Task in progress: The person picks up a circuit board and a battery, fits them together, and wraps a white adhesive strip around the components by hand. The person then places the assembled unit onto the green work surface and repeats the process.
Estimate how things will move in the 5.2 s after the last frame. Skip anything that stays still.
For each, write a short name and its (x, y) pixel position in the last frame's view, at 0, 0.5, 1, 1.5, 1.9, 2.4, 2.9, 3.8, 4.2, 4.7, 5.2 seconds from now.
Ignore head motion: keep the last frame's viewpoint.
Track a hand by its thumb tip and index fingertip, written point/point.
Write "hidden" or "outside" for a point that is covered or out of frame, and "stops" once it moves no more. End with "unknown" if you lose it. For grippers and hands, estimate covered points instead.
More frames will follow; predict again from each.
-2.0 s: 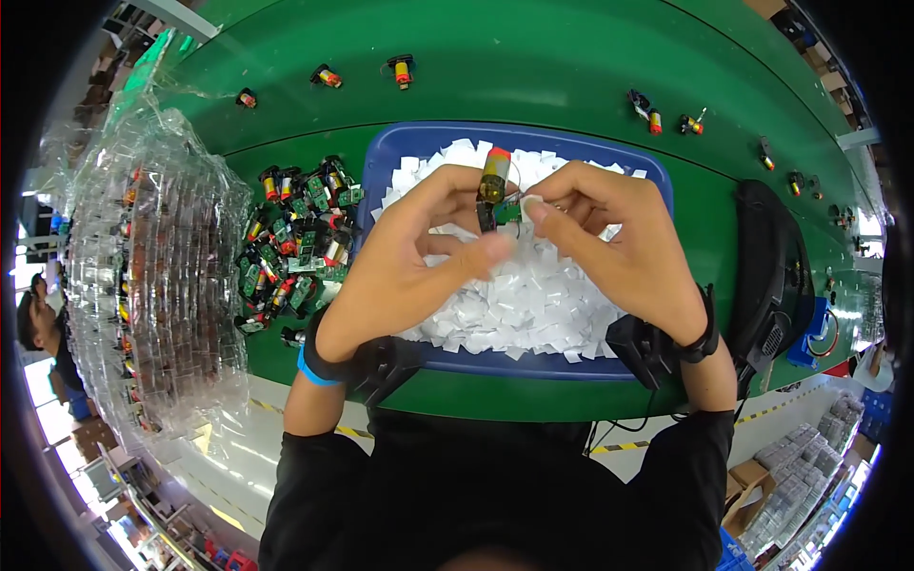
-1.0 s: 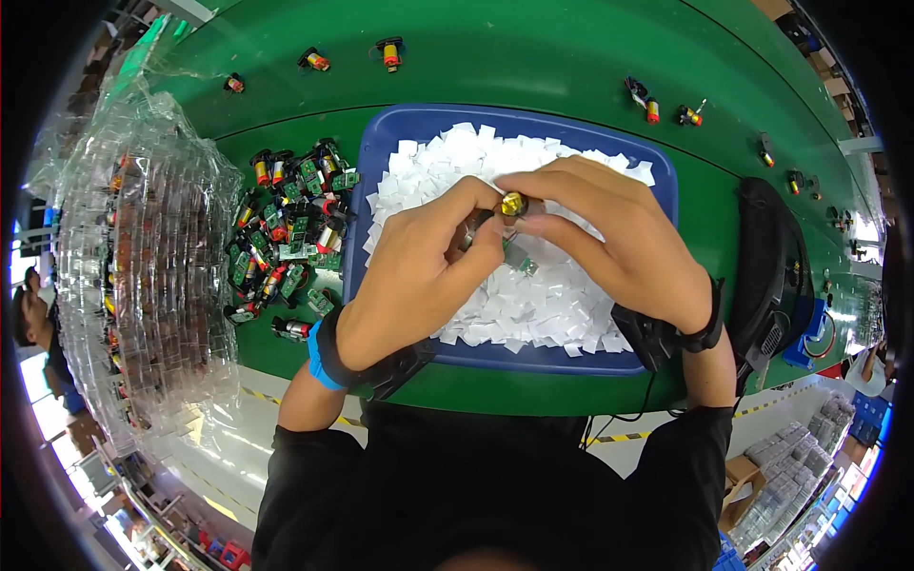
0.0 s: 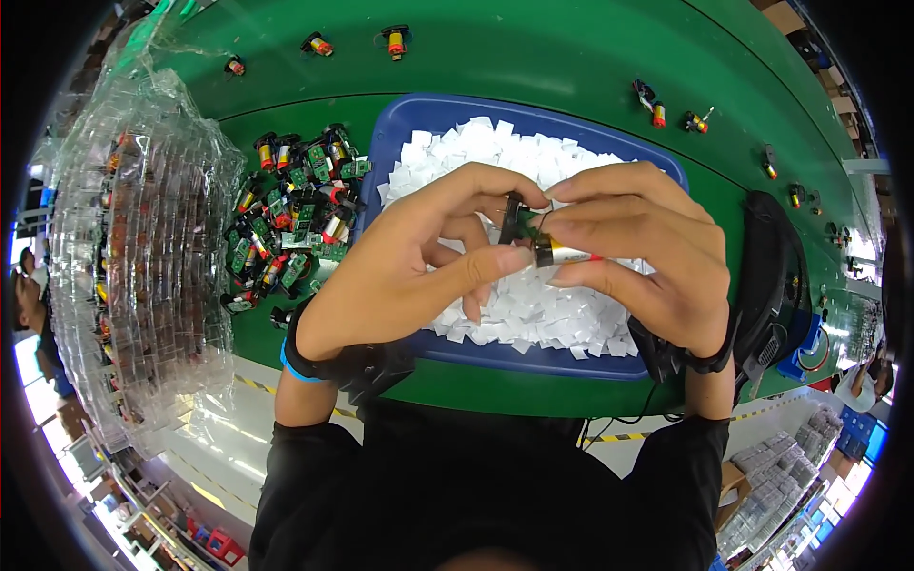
battery and circuit board unit: (540, 237) (521, 209) (519, 206) (536, 194) (546, 221) (534, 204) (550, 208) (552, 189) (518, 53) (487, 46) (456, 41)
battery and circuit board unit: (651, 104) (651, 104) (651, 104) (651, 104) (651, 104) (651, 104) (651, 104) (651, 104) (651, 104) (616, 90) (684, 128)
left hand: (524, 260)/(532, 206) (518, 225)/(545, 196) (541, 236)/(548, 188) (526, 231)/(520, 161) (530, 245)/(532, 186) (524, 215)/(524, 158) (530, 213)/(544, 193) (524, 202)/(535, 213) (529, 57)/(497, 64) (599, 82)/(572, 81) (588, 174)/(564, 187)
right hand: (565, 279)/(564, 231) (577, 237)/(564, 210) (563, 223)/(562, 194) (549, 242)/(570, 216) (558, 237)/(568, 260) (552, 263)/(579, 241) (568, 231)/(567, 179) (561, 220)/(564, 203) (656, 163)/(661, 134) (712, 139)/(716, 122) (619, 156)/(609, 151)

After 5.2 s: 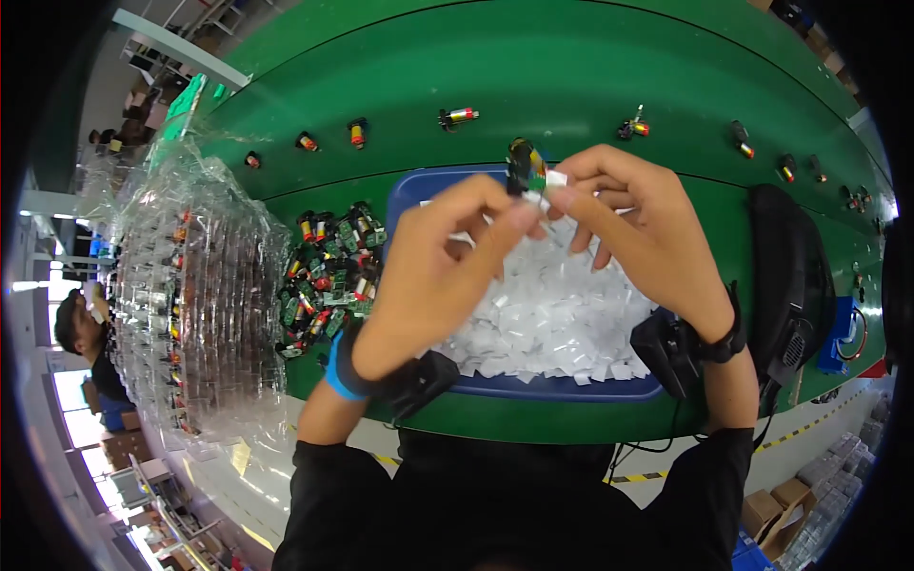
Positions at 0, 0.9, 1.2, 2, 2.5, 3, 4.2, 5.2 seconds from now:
battery and circuit board unit: (526, 168) (466, 227) (488, 252) (495, 248) (499, 275) (460, 275) (463, 257) (477, 253)
left hand: (531, 218)/(520, 232) (488, 260)/(491, 238) (503, 285)/(504, 261) (500, 274)/(502, 251) (495, 273)/(504, 270) (456, 225)/(506, 245) (506, 286)/(513, 243) (505, 281)/(490, 225)
right hand: (556, 196)/(556, 192) (572, 227)/(561, 209) (551, 250)/(514, 206) (550, 229)/(532, 194) (540, 295)/(525, 261) (524, 297)/(512, 269) (528, 275)/(520, 238) (518, 262)/(531, 216)

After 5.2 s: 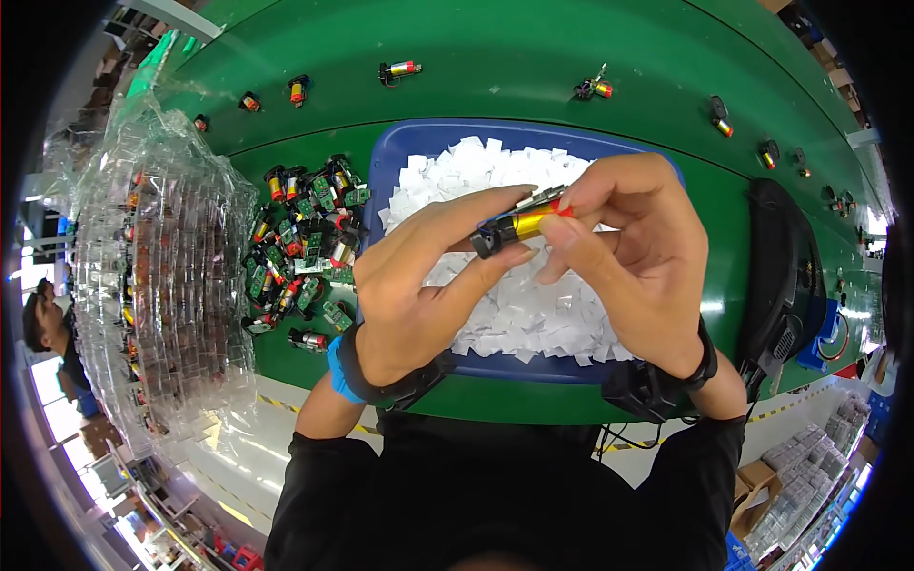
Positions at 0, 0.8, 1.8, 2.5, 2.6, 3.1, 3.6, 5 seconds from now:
battery and circuit board unit: (520, 224) (516, 219) (529, 67) (486, 76) (480, 78) (451, 87) stops
battery and circuit board unit: (594, 89) (594, 89) (594, 89) (549, 70) (548, 103) (524, 195) (524, 196) (536, 203)
left hand: (522, 254)/(514, 188) (497, 239)/(518, 200) (559, 76)/(526, 73) (527, 68)/(478, 78) (553, 106)/(526, 136) (530, 236)/(521, 194) (528, 240)/(516, 189) (513, 218)/(500, 177)
right hand: (550, 236)/(569, 183) (540, 255)/(543, 188) (558, 172)/(544, 88) (582, 83)/(578, 72) (580, 122)/(573, 102) (552, 211)/(561, 186) (557, 207)/(566, 192) (553, 206)/(556, 176)

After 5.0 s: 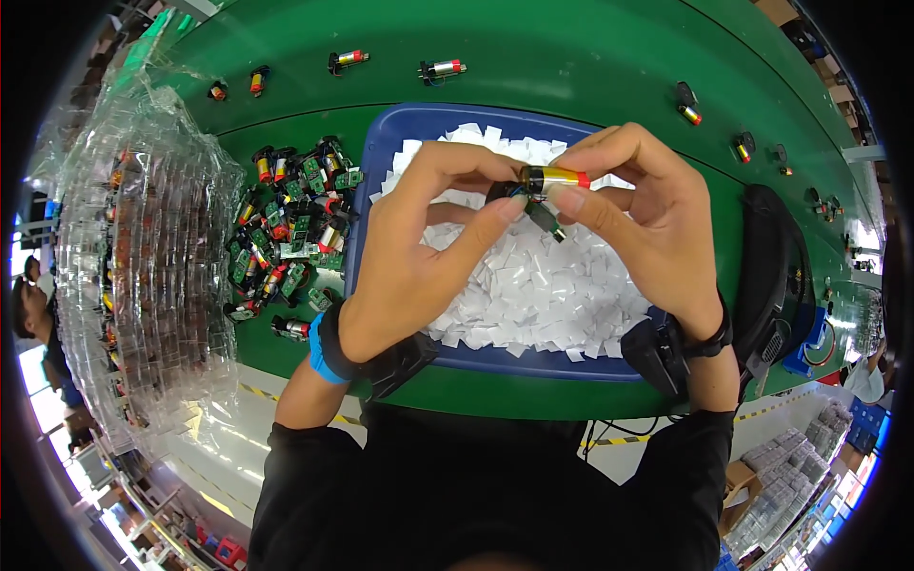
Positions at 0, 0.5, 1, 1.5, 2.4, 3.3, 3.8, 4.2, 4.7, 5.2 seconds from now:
battery and circuit board unit: (543, 191) (542, 191) (552, 224) (544, 263) (545, 204) (546, 229) (539, 247) (540, 226) (533, 183) (533, 190)
left hand: (516, 205)/(505, 162) (502, 207)/(501, 185) (523, 245)/(522, 230) (521, 252)/(522, 232) (516, 221)/(517, 207) (517, 216)/(509, 201) (512, 226)/(507, 202) (494, 209)/(506, 189) (498, 193)/(499, 180) (501, 198)/(493, 193)
right hand: (560, 196)/(564, 165) (553, 191)/(554, 166) (564, 219)/(549, 190) (568, 247)/(532, 214) (536, 228)/(542, 157) (521, 305)/(551, 152) (519, 299)/(538, 173) (532, 288)/(554, 150) (541, 230)/(554, 129) (545, 220)/(540, 177)

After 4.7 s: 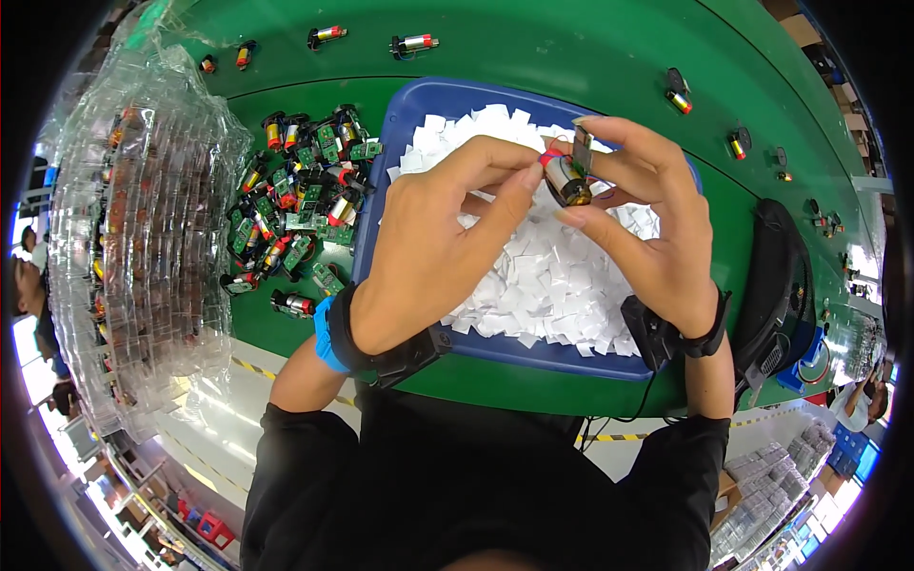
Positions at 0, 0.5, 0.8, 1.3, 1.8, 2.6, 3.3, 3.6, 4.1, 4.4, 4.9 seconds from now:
battery and circuit board unit: (567, 171) (566, 178) (565, 178) (568, 180) (565, 190) (584, 194) (585, 204) (586, 216) (556, 202) (559, 192) (565, 198)
left hand: (528, 178)/(529, 165) (531, 183)/(522, 177) (530, 195)/(516, 186) (530, 196)/(517, 184) (528, 177)/(526, 179) (539, 184)/(558, 158) (547, 194)/(563, 186) (543, 188)/(561, 183) (539, 177)/(560, 161) (536, 195)/(552, 151) (550, 231)/(576, 179)
right hand: (569, 220)/(595, 119) (574, 210)/(575, 166) (581, 199)/(588, 163) (585, 202)/(600, 170) (588, 205)/(597, 173) (600, 216)/(601, 183) (600, 225)/(607, 180) (600, 245)/(605, 199) (587, 241)/(582, 210) (596, 233)/(588, 205) (605, 206)/(609, 191)

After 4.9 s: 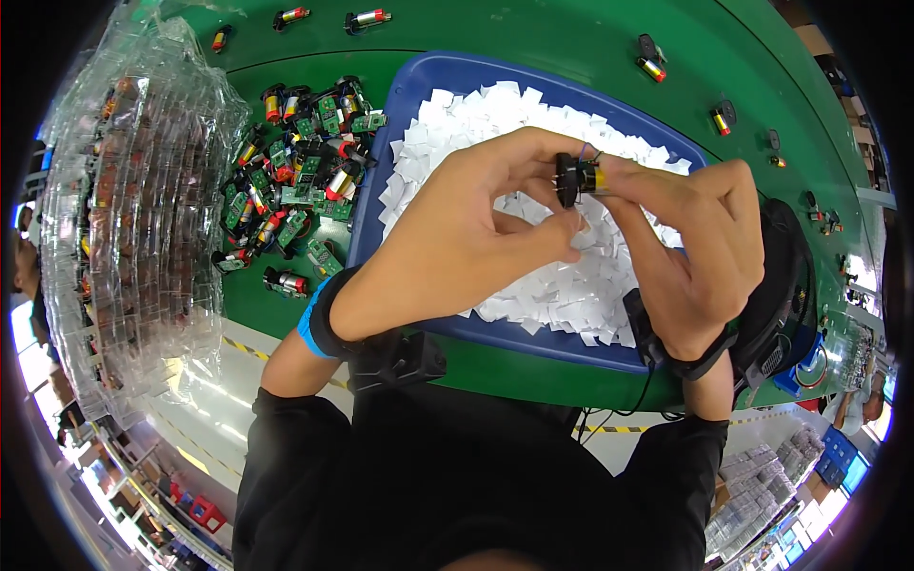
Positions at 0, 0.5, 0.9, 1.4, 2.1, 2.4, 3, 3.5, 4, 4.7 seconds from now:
battery and circuit board unit: (580, 177) (582, 148) (580, 156) (576, 154) (579, 175) (577, 162) (569, 194) (568, 235) (526, 8) outside
battery and circuit board unit: (651, 60) (651, 60) (651, 60) (651, 60) (651, 60) (651, 60) (651, 60) (651, 60) (651, 60) (674, 44)
left hand: (563, 212)/(592, 159) (572, 175)/(579, 125) (565, 190)/(567, 117) (557, 187)/(555, 119) (562, 208)/(569, 140) (569, 193)/(573, 140) (578, 220)/(575, 181) (571, 264)/(559, 231) (555, 13)/(519, 24) (633, 36)/(621, 21)
right hand: (621, 189)/(630, 172) (639, 195)/(669, 164) (600, 198)/(612, 165) (607, 184)/(594, 157) (600, 200)/(593, 184) (614, 191)/(626, 156) (605, 239)/(616, 187) (589, 233)/(601, 209) (717, 171)/(729, 128) (733, 142)/(748, 110)

